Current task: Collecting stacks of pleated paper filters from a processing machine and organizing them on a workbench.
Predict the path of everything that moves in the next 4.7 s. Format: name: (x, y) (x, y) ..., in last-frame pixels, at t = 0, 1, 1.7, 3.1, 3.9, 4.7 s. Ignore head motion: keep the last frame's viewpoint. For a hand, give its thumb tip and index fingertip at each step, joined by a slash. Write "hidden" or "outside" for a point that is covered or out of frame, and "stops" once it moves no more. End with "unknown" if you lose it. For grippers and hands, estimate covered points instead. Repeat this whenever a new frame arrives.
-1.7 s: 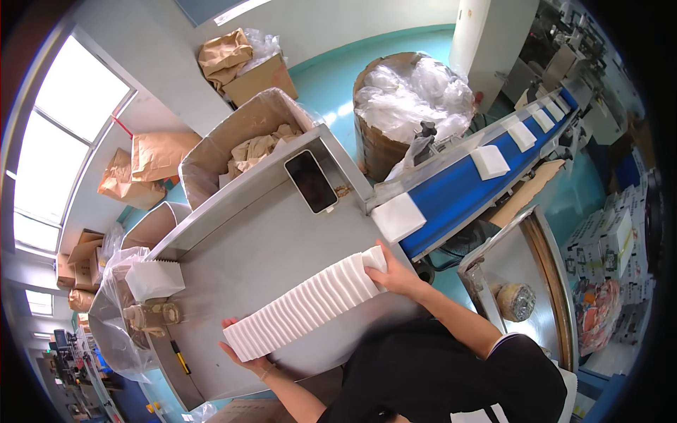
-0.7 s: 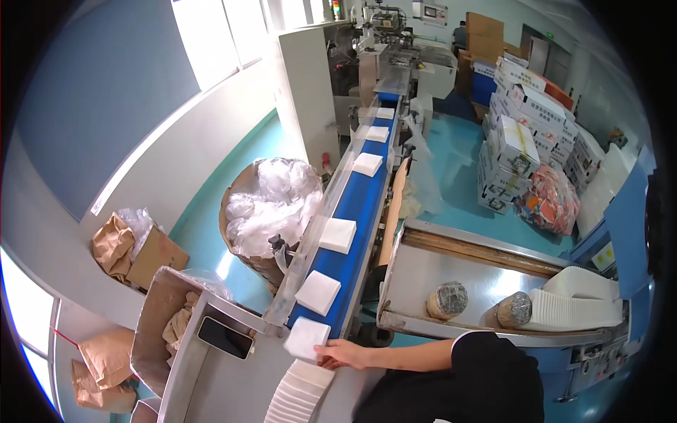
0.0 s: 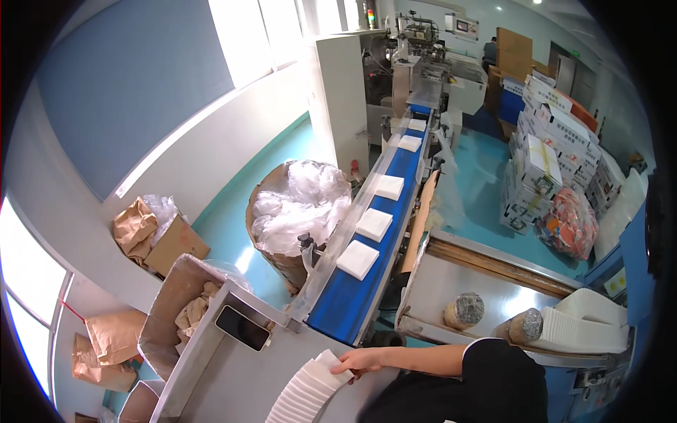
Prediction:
row of white paper filter stacks: (300, 398) (294, 410) (299, 404) (302, 403) (302, 403) (299, 409)
white paper filter stack: (333, 366) (330, 217) (330, 217) (330, 217) (330, 217) hidden
white paper filter stack: hidden (335, 368) (327, 335) (365, 227) stops
white paper filter stack: hidden hidden hidden (323, 332) (343, 292) (343, 292)
white paper filter stack: hidden hidden hidden hidden (305, 344) (361, 175)
right hand: (329, 369)/(330, 376) (334, 367)/(338, 378) (338, 342)/(333, 347) (331, 351)/(329, 356) (335, 346)/(331, 348) (330, 373)/(329, 374)

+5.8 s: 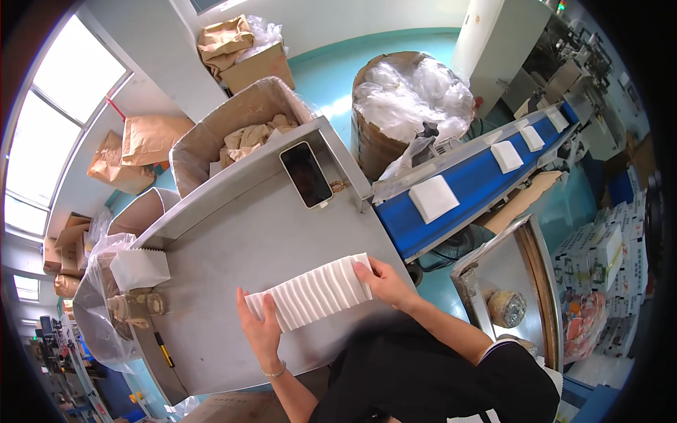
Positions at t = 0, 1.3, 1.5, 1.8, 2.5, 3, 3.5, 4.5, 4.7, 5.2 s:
row of white paper filter stacks: (312, 293) (324, 289) (322, 288) (322, 289) (323, 284) (330, 281) (321, 283) (326, 279) stops
white paper filter stack: hidden hidden hidden (373, 256) (555, 132) stops
white paper filter stack: hidden hidden hidden hidden hidden (386, 224) (527, 149) stops
white paper filter stack: hidden hidden hidden hidden hidden hidden (349, 302) (453, 219) stops
white paper filter stack: hidden hidden hidden hidden hidden hidden hidden (378, 245) (571, 118) (571, 118)
left hand: (266, 297)/(240, 291) (292, 296)/(258, 289) (293, 296)/(254, 290) (295, 294)/(255, 286) (331, 287)/(278, 277) (339, 284)/(290, 270) (332, 285)/(288, 272) (346, 285)/(300, 267) (353, 285)/(307, 265) (350, 284)/(305, 266)
right hand: (356, 267)/(350, 264) (366, 267)/(364, 261) (364, 269)/(359, 269) (382, 262)/(376, 258) (361, 263)/(356, 262) (375, 256)/(371, 257) (376, 271)/(370, 281) (386, 250)/(378, 253) (366, 257)/(366, 257) (380, 250)/(373, 254)

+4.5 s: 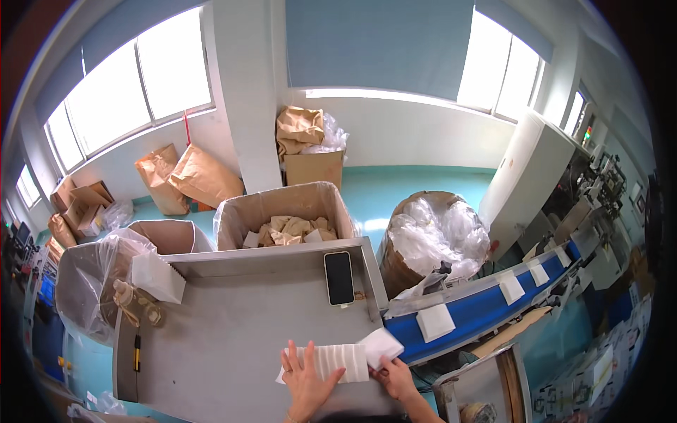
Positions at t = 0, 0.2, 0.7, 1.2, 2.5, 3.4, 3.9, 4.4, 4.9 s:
row of white paper filter stacks: (328, 363) (332, 363) (330, 364) (325, 365) (338, 364) (331, 371) (345, 366) (347, 369) (340, 371)
white paper filter stack: (381, 347) (557, 257) (557, 257) (557, 257) (557, 257) (557, 257) hidden hidden hidden
white paper filter stack: hidden hidden (388, 340) (541, 267) (541, 267) (541, 267) (541, 267) hidden hidden
white paper filter stack: hidden hidden hidden hidden hidden (390, 353) (468, 299) stops
white paper filter stack: hidden hidden hidden hidden hidden hidden hidden (407, 327) (494, 286)
left hand: (342, 372)/(309, 346) (348, 374)/(316, 347) (345, 373)/(313, 348) (352, 373)/(320, 346) (353, 371)/(326, 346) (347, 377)/(319, 349) (349, 374)/(323, 347) (347, 376)/(316, 349) (350, 380)/(324, 354)
right hand: (383, 356)/(374, 358) (364, 357)/(363, 358) (377, 355)/(370, 357) (357, 366)/(348, 372) (352, 362)/(350, 360) (348, 377)/(341, 377) (359, 364)/(357, 363) (380, 360)/(373, 362) (374, 368)/(369, 367)

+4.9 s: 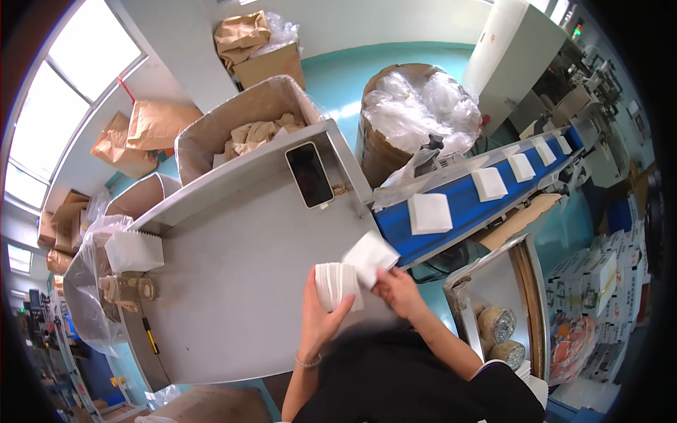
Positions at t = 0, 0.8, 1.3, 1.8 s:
row of white paper filter stacks: (336, 286) (361, 277) (356, 280) (345, 277)
white paper filter stack: (370, 258) (464, 193) stops
white paper filter stack: hidden hidden (376, 276) (419, 218)
left hand: (350, 295)/(315, 269) (358, 291)/(339, 268) (363, 294)/(340, 268) (347, 290)/(348, 273)
right hand: (376, 272)/(370, 270) (369, 271)/(364, 268) (373, 284)/(368, 286) (383, 267)/(382, 258)

